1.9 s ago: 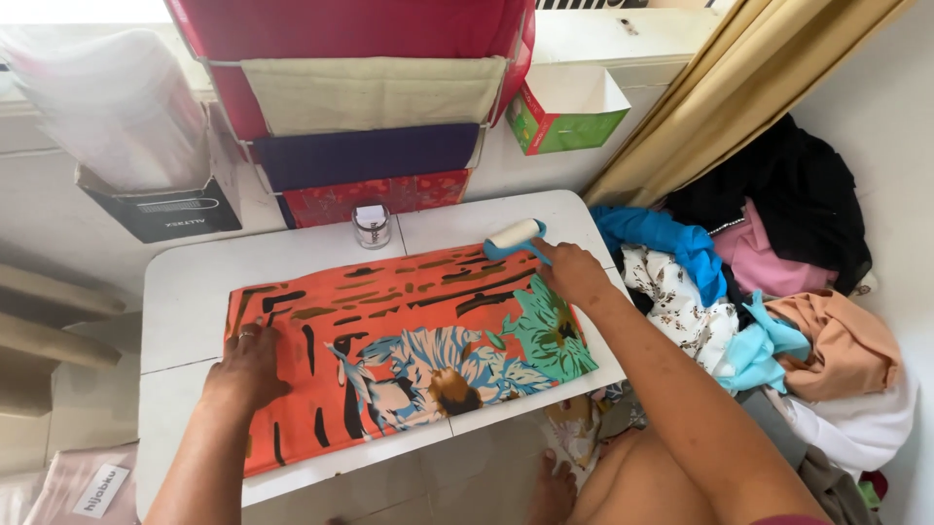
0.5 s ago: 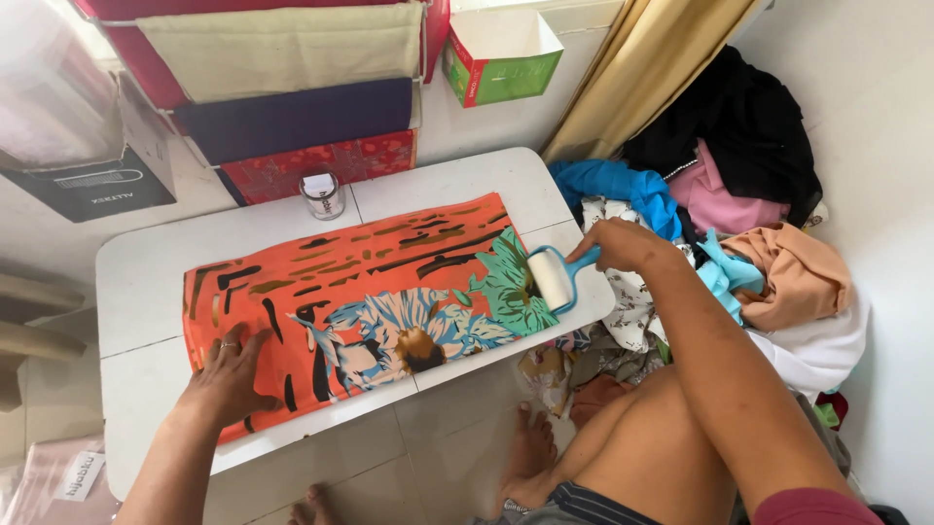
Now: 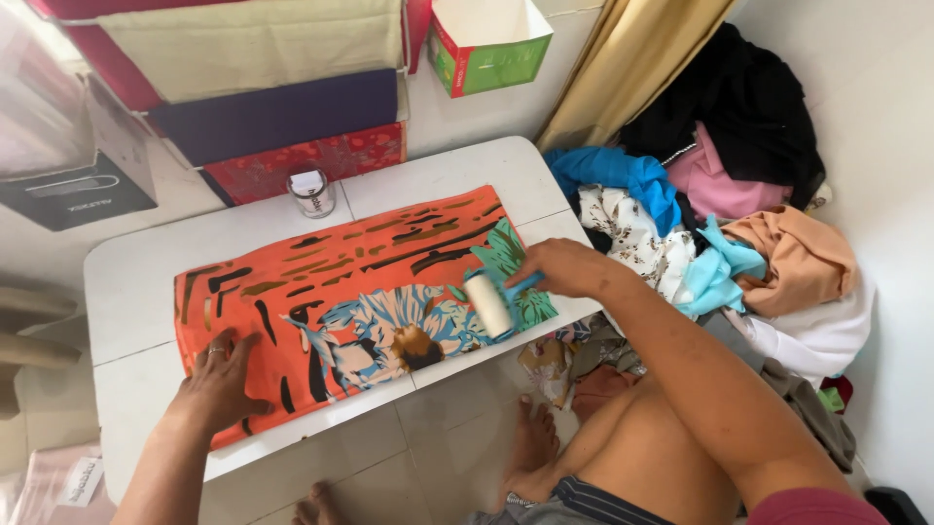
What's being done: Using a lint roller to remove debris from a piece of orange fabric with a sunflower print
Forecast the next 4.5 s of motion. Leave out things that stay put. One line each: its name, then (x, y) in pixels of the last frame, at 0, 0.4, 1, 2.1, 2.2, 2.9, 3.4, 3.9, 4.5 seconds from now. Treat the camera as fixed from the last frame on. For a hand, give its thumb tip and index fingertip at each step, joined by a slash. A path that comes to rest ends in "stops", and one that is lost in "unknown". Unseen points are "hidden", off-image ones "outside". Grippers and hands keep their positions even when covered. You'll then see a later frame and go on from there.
blue-handled lint roller: (496, 300) (528, 292) (447, 322) (296, 338) (351, 320) (393, 260) (219, 309) (441, 234) (410, 333)
left hand: (266, 413)/(248, 336) (266, 414)/(254, 342) (251, 423)/(239, 387) (232, 344)/(217, 313) (236, 343)/(219, 311) (234, 338)/(217, 310) (228, 336)/(204, 300) (257, 360)/(235, 335) (244, 355)/(236, 329)
right hand: (543, 292)/(509, 285) (575, 284)/(545, 276) (493, 311)/(464, 309) (347, 329)/(317, 322) (400, 311)/(370, 302) (432, 249)/(405, 245) (264, 303)/(250, 299) (485, 225)/(454, 216) (458, 324)/(427, 321)

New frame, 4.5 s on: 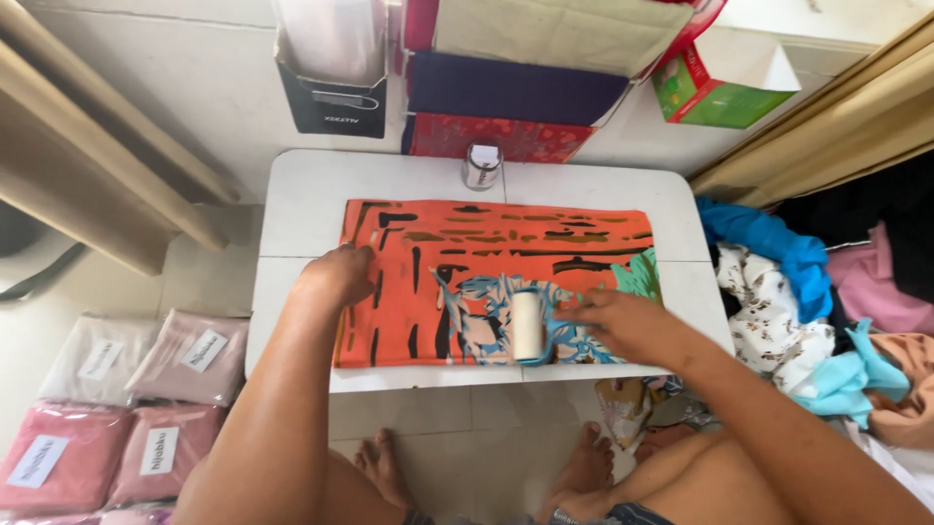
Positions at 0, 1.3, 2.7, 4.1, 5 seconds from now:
blue-handled lint roller: (536, 324) (687, 322) (665, 338) (755, 98) (755, 98)
orange sunflower-print fabric: (496, 284) (496, 284) (496, 284) (502, 297) (497, 305)
left hand: (369, 289)/(366, 264) (363, 345)/(365, 287) (373, 330)/(365, 302) (370, 232)/(383, 206) (383, 241)/(383, 224)
right hand: (587, 331)/(556, 318) (747, 340)/(713, 316) (699, 345)/(689, 324) (611, 230)/(604, 196) (607, 250)/(604, 232)

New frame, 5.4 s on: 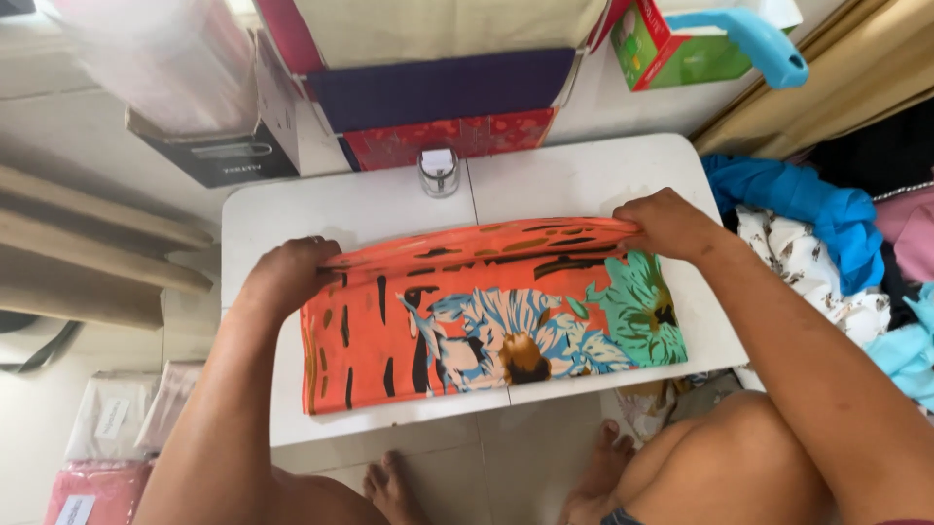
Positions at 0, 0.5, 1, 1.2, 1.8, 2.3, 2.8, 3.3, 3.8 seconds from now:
orange sunflower-print fabric: (489, 309) (501, 326) (494, 328) (495, 328) (493, 327) (492, 331) (478, 291) stops
left hand: (330, 279)/(337, 256) (332, 364)/(337, 351) (316, 392)/(330, 387) (316, 395)/(332, 389) (316, 408)/(331, 391) (312, 332)/(320, 312) (295, 258)/(280, 229) (374, 334)/(361, 277) (365, 380)/(354, 341)
right hand: (622, 248)/(628, 230) (677, 320)/(675, 303) (689, 340)/(674, 337) (691, 342)/(671, 342) (688, 342)/(665, 341) (670, 276)/(647, 247) (630, 206)/(650, 158) (610, 276)/(615, 227) (641, 341)/(648, 308)

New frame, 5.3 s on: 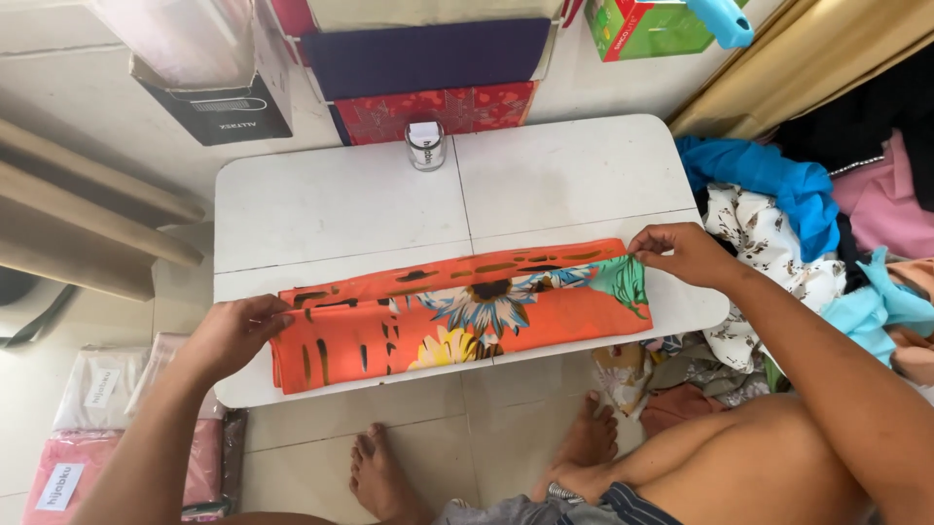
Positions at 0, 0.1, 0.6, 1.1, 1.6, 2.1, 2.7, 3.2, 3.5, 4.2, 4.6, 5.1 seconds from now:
blue-handled lint roller: (715, 13) (715, 13) (715, 13) (715, 13) (715, 13) (715, 13) outside (483, 238) (523, 226) (621, 210) (657, 210) (615, 248)
orange sunflower-print fabric: (464, 314) (464, 311) (463, 311) (461, 307) (457, 279) (464, 246) (462, 256) stops
left hand: (285, 325)/(290, 316) (284, 315)/(290, 308) (286, 298)/(288, 296) (307, 293)/(310, 277) (376, 328)/(369, 271) (348, 295)/(324, 236) (376, 258)/(367, 214) (356, 309)/(356, 243) (372, 309)/(350, 252) (352, 299)/(348, 251) stops
right hand: (641, 260)/(633, 255) (639, 253)/(630, 248) (624, 243)/(616, 239) (585, 252)/(573, 225) (549, 283)/(539, 228) (581, 239)/(579, 182) outside (527, 230)/(501, 212) (573, 215)/(540, 205) (666, 205)/(637, 190) (698, 203)/(669, 192) (648, 245)/(645, 237)

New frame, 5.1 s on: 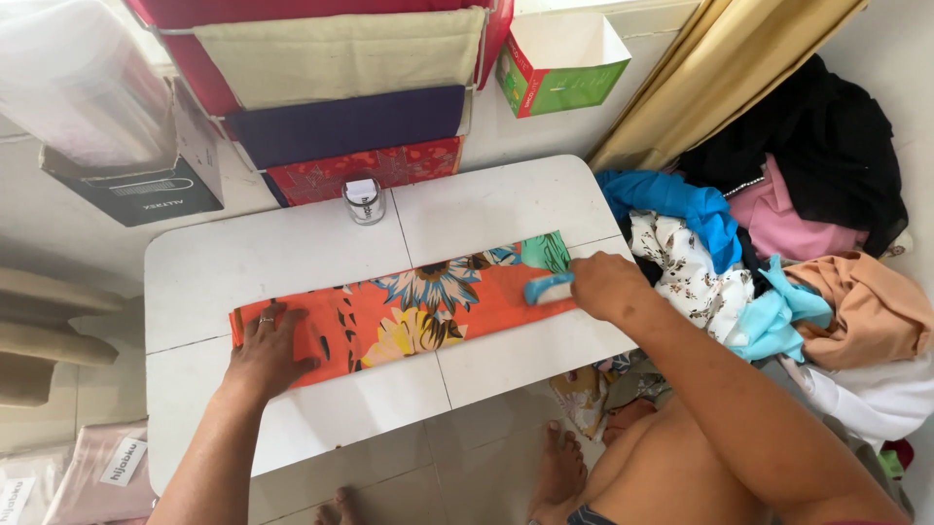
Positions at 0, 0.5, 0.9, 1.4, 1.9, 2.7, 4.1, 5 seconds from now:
blue-handled lint roller: (552, 290) (551, 263) (519, 286) (504, 307) (535, 298) (334, 334) (248, 335) (510, 258)
left hand: (307, 364)/(298, 318) (314, 364)/(304, 316) (312, 365)/(302, 317) (312, 364)/(298, 316) (311, 365)/(300, 315) (236, 376)/(250, 355) (217, 352)/(223, 339) (246, 350)/(257, 326)
right hand: (579, 285)/(577, 277) (576, 268)/(578, 263) (548, 300)/(536, 281) (547, 304)/(520, 296) (576, 294)/(553, 285) (351, 336)/(327, 329) (263, 333)/(233, 329) (540, 259)/(519, 247)

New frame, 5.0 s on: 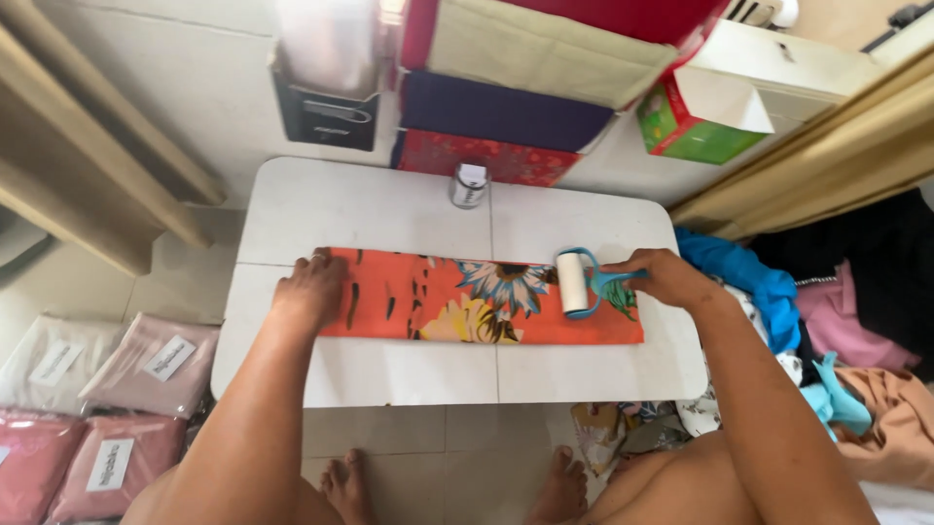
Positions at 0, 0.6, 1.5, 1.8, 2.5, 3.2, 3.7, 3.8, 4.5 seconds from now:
blue-handled lint roller: (581, 281) (612, 323) (620, 325) (536, 311) (636, 320) (398, 311) (429, 278) (476, 276) (381, 264)
left hand: (325, 294)/(337, 276) (350, 321)/(346, 279) (351, 321)/(354, 277) (355, 329)/(357, 278) (352, 320)/(355, 277) (322, 287)/(334, 271) (326, 278)/(332, 260) (329, 276)/(334, 259) (330, 292)/(331, 256)
right hand: (622, 289)/(604, 273) (643, 315)/(637, 312) (646, 320)/(646, 316) (576, 322)/(559, 307) (677, 331)/(648, 314) (432, 317)/(414, 305) (470, 286)/(450, 268) (514, 280)/(493, 267) (427, 271)/(398, 253)

